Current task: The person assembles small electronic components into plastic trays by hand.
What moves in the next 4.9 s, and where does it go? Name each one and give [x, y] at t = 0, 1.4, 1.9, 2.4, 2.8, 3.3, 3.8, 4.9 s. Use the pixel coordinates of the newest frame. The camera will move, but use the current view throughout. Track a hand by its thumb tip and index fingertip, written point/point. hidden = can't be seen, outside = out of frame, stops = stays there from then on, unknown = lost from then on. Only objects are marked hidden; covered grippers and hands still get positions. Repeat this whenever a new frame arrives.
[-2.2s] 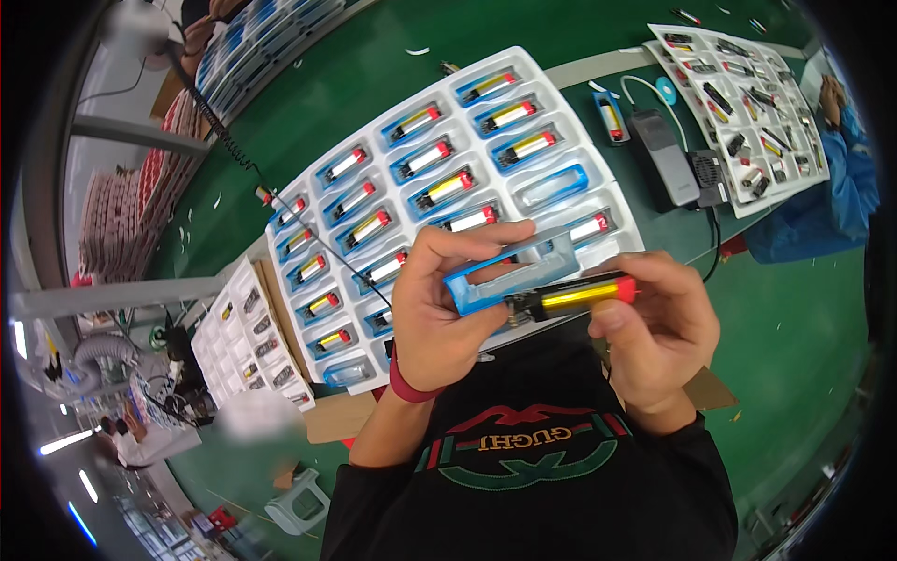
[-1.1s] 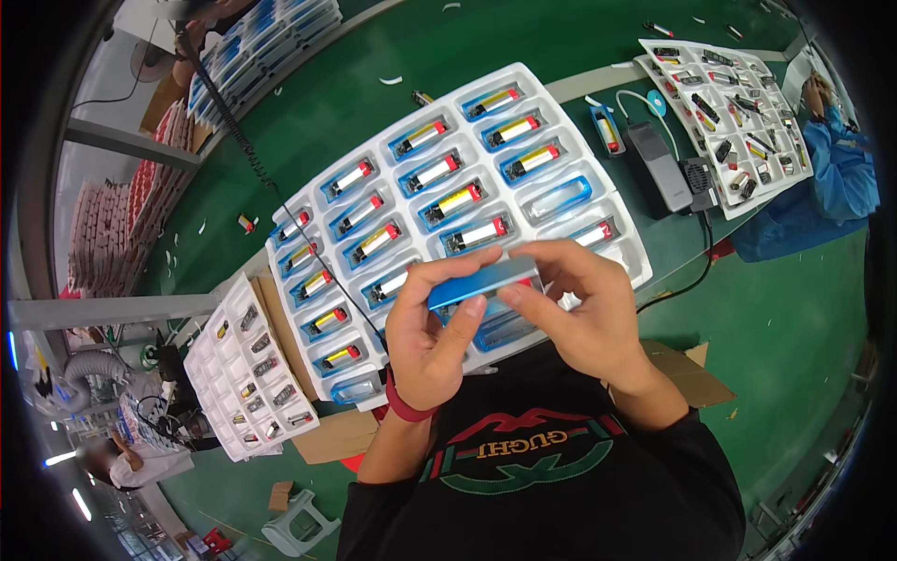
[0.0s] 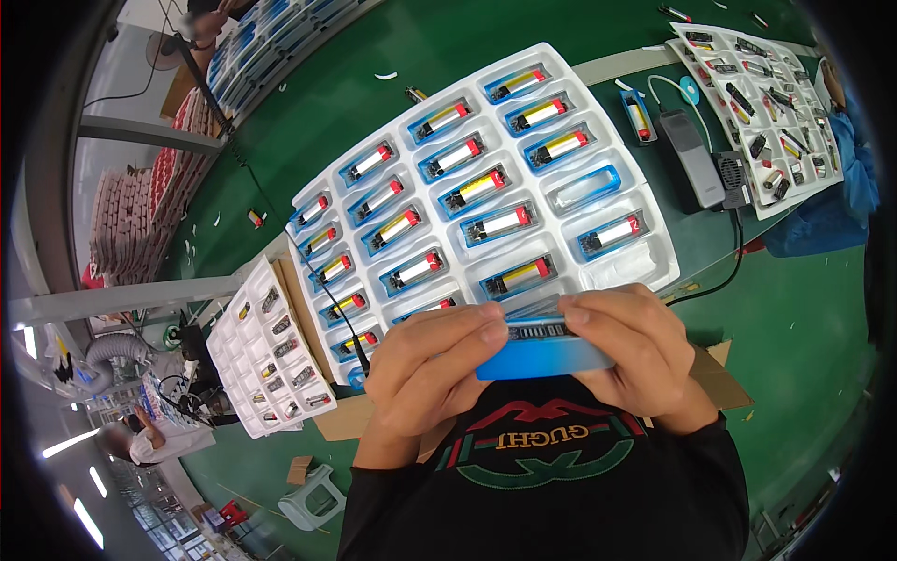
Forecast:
blue translucent plastic shell: [541, 353] [514, 361] [652, 286] [659, 282] [651, 281] [636, 279] stops
red-capped battery module: [538, 331] hidden hidden hidden hidden [640, 277] stops
red-capped battery module: [255, 219] [255, 219] [251, 222] [246, 225] [243, 228] [316, 334] [352, 320] [414, 294]
left hand: [507, 348]/[497, 323] [494, 354]/[486, 326] [240, 222]/[239, 221] [240, 238]/[234, 240] [276, 225]/[265, 207] [391, 332]/[355, 308] [396, 322]/[386, 315] [379, 385]/[370, 365]
right hand: [562, 350]/[570, 313] [557, 361]/[553, 317] [666, 284]/[657, 266] [667, 283]/[674, 264] [528, 280]/[537, 227] [440, 333]/[420, 279] [454, 329]/[437, 278] [483, 310]/[466, 260]

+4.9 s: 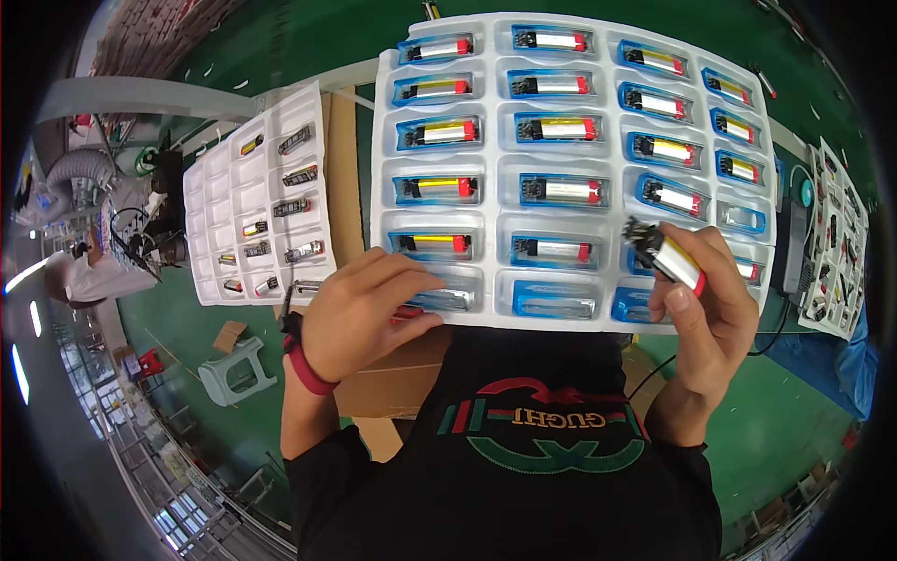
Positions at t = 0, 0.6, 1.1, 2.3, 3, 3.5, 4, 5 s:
blue translucent plastic shell: [437, 299] [442, 303] [545, 271] [547, 255] [552, 281] [439, 294] [413, 295] [424, 297]
red-capped battery module: [666, 257] [633, 294] [622, 304] [571, 262] hidden hidden [400, 295] [424, 291]
red-capped battery module: [432, 11] [432, 11] [432, 11] [432, 11] [432, 11] [432, 11] [432, 11] [469, 92]
left hand: [428, 311]/[433, 283] [440, 335]/[453, 268] [501, 303]/[528, 195] [544, 292]/[524, 245] [503, 285]/[504, 247] [442, 309]/[440, 271] [303, 145]/[301, 135] [419, 111]/[420, 48]
right hand: [659, 295]/[663, 231] [634, 309]/[644, 243] [628, 312]/[628, 244] [566, 271]/[617, 222] [555, 301]/[570, 266] [500, 311]/[494, 278] [480, 298]/[469, 279] [554, 277]/[625, 172]

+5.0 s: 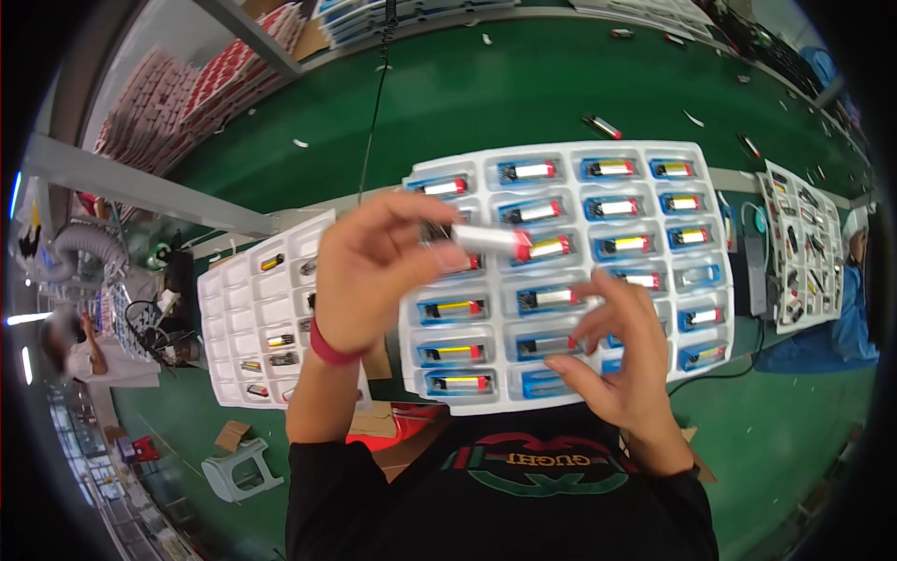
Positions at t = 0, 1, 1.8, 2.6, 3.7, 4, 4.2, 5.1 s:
blue translucent plastic shell: [547, 381] [547, 381] [547, 381] [540, 374] [525, 353] [518, 351] [509, 358] [513, 366]
red-capped battery module: [479, 238] [620, 320] [612, 350] [643, 367] [635, 339] [553, 357] [519, 363] hidden
left hand: [446, 256]/[442, 205] [581, 354]/[592, 295] [573, 372]/[586, 351] [534, 389]/[540, 365] [516, 381]/[524, 301] [509, 380]/[485, 342] [498, 385]/[474, 350] [492, 377]/[502, 346]
right hand: [551, 359]/[590, 278] [621, 345]/[644, 308] [621, 369]/[643, 348] [654, 381]/[665, 355] [648, 363]/[655, 325] [566, 374]/[584, 329] [529, 381]/[546, 341] [524, 387]/[522, 352]

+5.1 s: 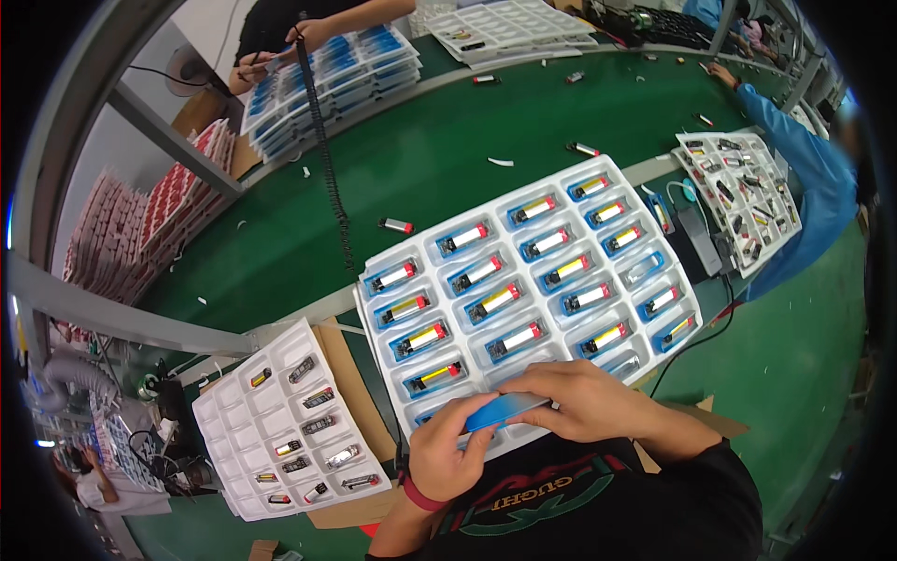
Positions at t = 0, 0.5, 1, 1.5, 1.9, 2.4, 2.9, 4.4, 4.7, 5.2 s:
blue translucent plastic shell: [505, 408] [534, 412] [556, 406] [540, 414] stops
red-capped battery module: hidden hidden [560, 406] [542, 413] [551, 412] stops
red-capped battery module: [397, 224] [397, 224] [397, 224] [370, 241] [343, 227] [546, 372] [599, 337] [593, 373] [590, 366] [583, 368]
left hand: [490, 423]/[489, 394] [519, 430]/[514, 403] [340, 273]/[340, 254] [358, 250]/[367, 235] [331, 232]/[325, 225] [533, 388]/[496, 372] [546, 385]/[516, 344] [569, 393]/[567, 380] stops
right hand: [520, 422]/[507, 393] [557, 423]/[539, 395] [579, 399]/[577, 384] [569, 400]/[567, 383] [594, 381]/[593, 362] [555, 392]/[551, 348] [585, 368]/[574, 353] [594, 394]/[576, 362] [588, 388]/[575, 354] [578, 385]/[567, 355]

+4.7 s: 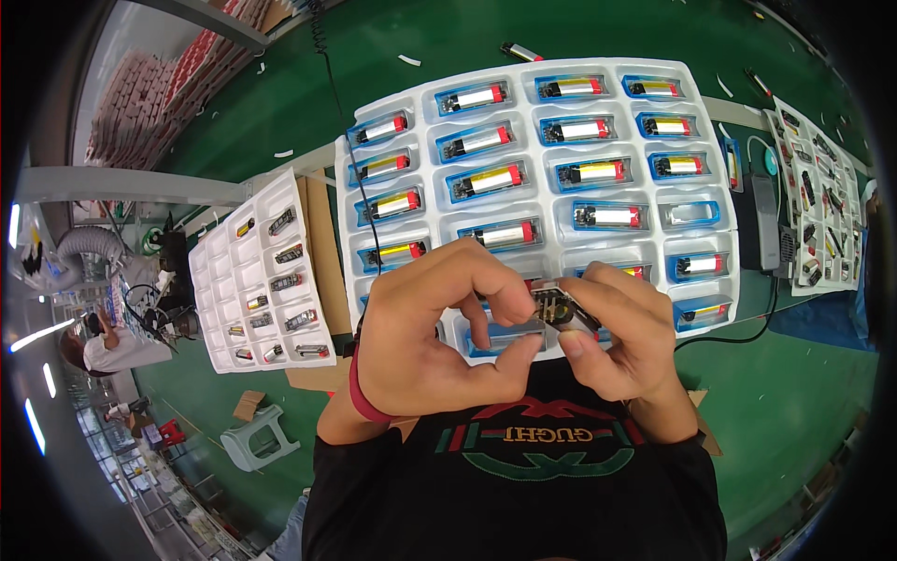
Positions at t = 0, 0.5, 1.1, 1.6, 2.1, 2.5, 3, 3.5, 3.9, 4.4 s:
red-capped battery module: [563, 310] [555, 308] [554, 308] [548, 314] [540, 319] [542, 313] [542, 315] [548, 310] [558, 293] [657, 282]
left hand: [528, 337]/[520, 309] [527, 327]/[520, 312] [507, 310]/[511, 298] [489, 310]/[512, 303] [479, 319]/[507, 303] [478, 311]/[503, 301] [476, 308]/[499, 302] [482, 291]/[505, 293] [527, 287]/[532, 269] [548, 312]/[567, 284]
right hand: [558, 336]/[553, 283] [549, 325]/[544, 280] [565, 332]/[542, 300] [558, 328]/[534, 308] [552, 333]/[534, 314] [552, 327]/[533, 308] [556, 330]/[531, 305] [561, 323]/[535, 299] [573, 321]/[548, 279] [657, 322]/[666, 275]

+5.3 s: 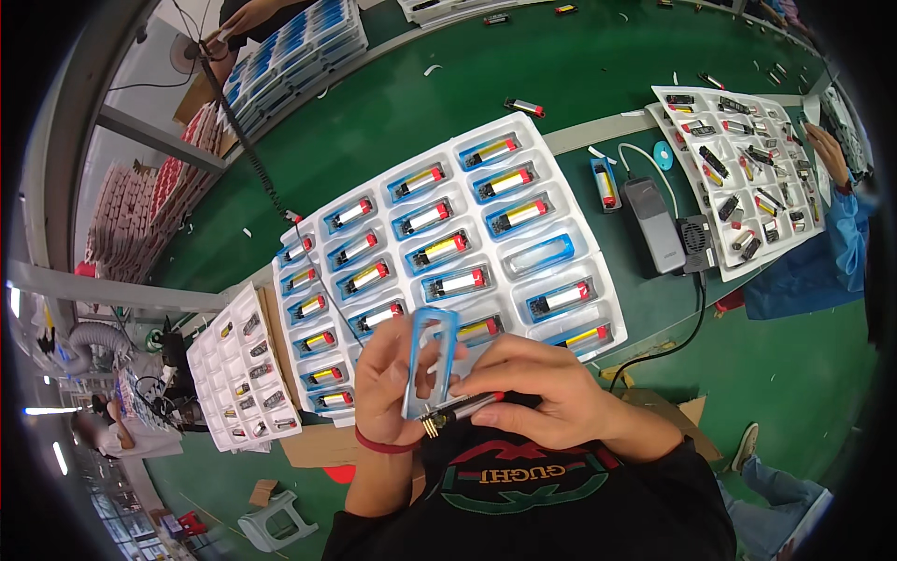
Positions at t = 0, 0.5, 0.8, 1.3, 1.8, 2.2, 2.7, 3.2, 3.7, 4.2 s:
blue translucent plastic shell: [430, 363] [422, 351] [402, 368] [378, 368] [407, 390] [402, 394] [472, 373] [464, 365] stops
red-capped battery module: [462, 410] [465, 375] [383, 381] [370, 373] [410, 375] [438, 375] [471, 375] [465, 364] stops
red-capped battery module: [293, 217] [293, 217] [293, 217] [293, 217] [293, 217] [293, 217] [293, 217] [242, 229] [455, 366] [280, 314]
left hand: [387, 381]/[408, 300] [423, 376]/[384, 345] [403, 388]/[368, 361] [381, 392]/[347, 362] [389, 398]/[380, 369] [387, 403]/[384, 376] [235, 261]/[230, 261] [243, 230]/[237, 221] [409, 376]/[387, 329] [230, 346]/[239, 327]
right hand: [482, 421]/[462, 386] [497, 385]/[499, 345] [420, 384]/[412, 353] [403, 377]/[405, 335] [432, 400]/[413, 367] [435, 405]/[413, 369] [508, 372]/[498, 352] [482, 384]/[473, 365] [420, 375]/[417, 341] [573, 329]/[577, 303]

